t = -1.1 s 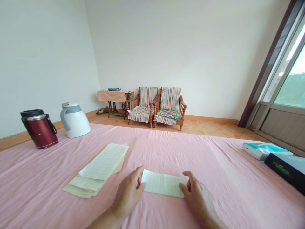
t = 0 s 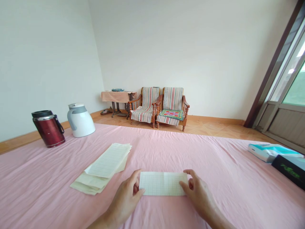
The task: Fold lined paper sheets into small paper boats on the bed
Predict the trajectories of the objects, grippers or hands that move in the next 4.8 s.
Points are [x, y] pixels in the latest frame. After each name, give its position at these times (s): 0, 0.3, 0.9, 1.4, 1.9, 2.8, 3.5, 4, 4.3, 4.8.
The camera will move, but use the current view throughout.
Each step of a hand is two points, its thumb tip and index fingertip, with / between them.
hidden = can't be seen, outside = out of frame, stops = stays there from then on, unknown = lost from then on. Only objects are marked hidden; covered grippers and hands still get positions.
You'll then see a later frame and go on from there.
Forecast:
folded lined paper sheet: [163, 184] [163, 184] [164, 192] [164, 188] [164, 181] [164, 183] [164, 181] [163, 183] stops
left hand: [142, 189]/[146, 174] [142, 189]/[145, 171] [153, 205]/[155, 215] [145, 197]/[150, 203] [143, 184]/[143, 169] [143, 186]/[150, 188] [146, 192]/[152, 193] [143, 194]/[151, 188] [141, 193]/[149, 180] [141, 193]/[148, 174]
right hand: [184, 181]/[182, 175] [184, 182]/[182, 175] [177, 199]/[167, 192] [180, 195]/[172, 191] [182, 174]/[181, 169] [184, 176]/[184, 171] [155, 225]/[151, 190] [183, 215]/[176, 187] [189, 207]/[184, 185] [189, 207]/[184, 184]

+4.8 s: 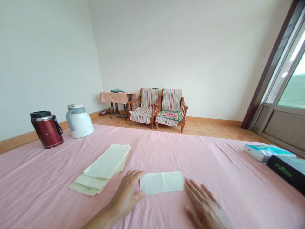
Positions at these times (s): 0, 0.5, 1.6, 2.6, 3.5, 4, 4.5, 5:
folded lined paper sheet: [162, 183] [162, 182] [162, 186] [168, 192] [173, 198] [168, 201] [168, 185] [168, 184]
left hand: [140, 193]/[147, 174] [141, 193]/[149, 176] [143, 187]/[148, 180] [161, 225]/[166, 222] [160, 217]/[166, 216] [160, 208]/[166, 211] [161, 196]/[162, 199] [160, 195]/[162, 196]
right hand: [187, 206]/[182, 184] [188, 206]/[182, 184] [189, 205]/[185, 184] [183, 174]/[172, 171] [180, 198]/[171, 197] [179, 207]/[169, 205] [175, 194]/[180, 207] [174, 195]/[175, 204]

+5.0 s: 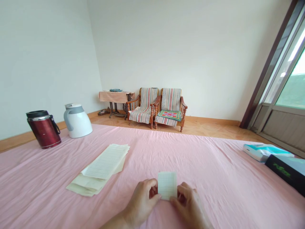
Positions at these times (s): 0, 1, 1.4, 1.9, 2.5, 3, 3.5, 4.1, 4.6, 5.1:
folded lined paper sheet: [167, 185] [150, 185] [152, 184] [152, 185] [155, 199] [154, 198] [156, 192] [155, 177] stops
left hand: [159, 196]/[160, 197] [139, 206]/[147, 194] [143, 200]/[147, 191] [141, 203]/[146, 195] [140, 200]/[148, 200] [140, 203]/[153, 194] [149, 196]/[154, 200] [147, 188]/[149, 166] [148, 189]/[152, 189] [147, 190]/[154, 191]
right hand: [173, 196]/[174, 205] [161, 198]/[157, 205] [159, 187]/[164, 201] [161, 192]/[161, 201] [163, 193]/[159, 197] [166, 196]/[160, 195] [169, 198]/[161, 193] [161, 179]/[166, 191] [162, 179]/[165, 185] [165, 179]/[163, 182]

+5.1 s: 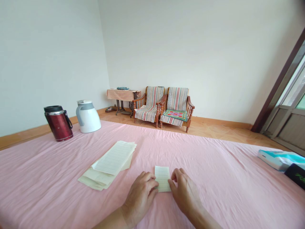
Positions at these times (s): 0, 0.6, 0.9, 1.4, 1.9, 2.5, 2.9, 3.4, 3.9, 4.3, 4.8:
folded lined paper sheet: [163, 179] [163, 177] [163, 179] [164, 178] [166, 180] [167, 196] [166, 197] [164, 190] [163, 191] [169, 191] [175, 184]
left hand: [155, 189]/[162, 191] [156, 200]/[161, 192] [155, 200]/[159, 194] [155, 178]/[153, 160] [159, 183]/[164, 178] outside/[168, 192] outside/[166, 199] [152, 190]/[154, 198] [155, 191]/[152, 203] [145, 194]/[167, 186] [159, 190]/[163, 197]
right hand: [173, 180]/[171, 182] [156, 212]/[158, 188] [165, 208]/[167, 189] [177, 193]/[174, 179] [177, 188]/[171, 179] [181, 206]/[171, 204] [180, 202]/[173, 201] [181, 211]/[177, 205] [176, 202]/[167, 202] [181, 208]/[176, 215] [189, 202]/[186, 203]

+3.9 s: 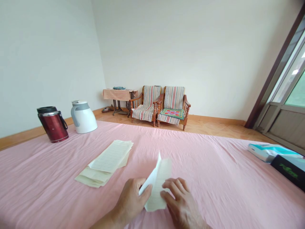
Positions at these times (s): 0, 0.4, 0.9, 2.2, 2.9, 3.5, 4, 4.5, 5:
folded lined paper sheet: [158, 184] [164, 184] [169, 178] [170, 176] [169, 173] [168, 177] [168, 178] [168, 176] [170, 171]
left hand: [150, 185]/[148, 196] [141, 188]/[161, 179] [154, 184]/[158, 190] [165, 190]/[170, 187] [163, 196]/[167, 186] [153, 202]/[156, 185] [150, 197]/[154, 186] [158, 181]/[163, 186] [157, 172]/[160, 172]
right hand: [170, 194]/[162, 194] [175, 199]/[170, 206] [182, 194]/[180, 195] [183, 178]/[182, 172] [162, 217]/[163, 182] [180, 213]/[178, 190] [191, 202]/[189, 189] [190, 201]/[174, 182] [186, 180]/[179, 182]

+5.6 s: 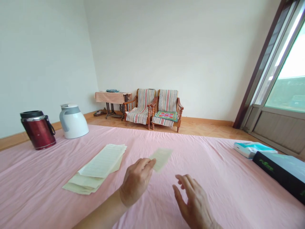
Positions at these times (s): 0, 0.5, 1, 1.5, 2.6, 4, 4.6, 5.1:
folded lined paper sheet: [160, 159] [163, 188] [162, 184] [165, 187] stops
left hand: [152, 168]/[156, 167] [156, 197]/[159, 202] [155, 199]/[158, 206] [167, 219]/[169, 218] [166, 209]/[171, 207] stops
right hand: [177, 188]/[175, 179] [175, 201]/[167, 192] [169, 200]/[169, 208] [179, 191]/[183, 201] [176, 188]/[179, 194] [176, 186]/[179, 192] stops

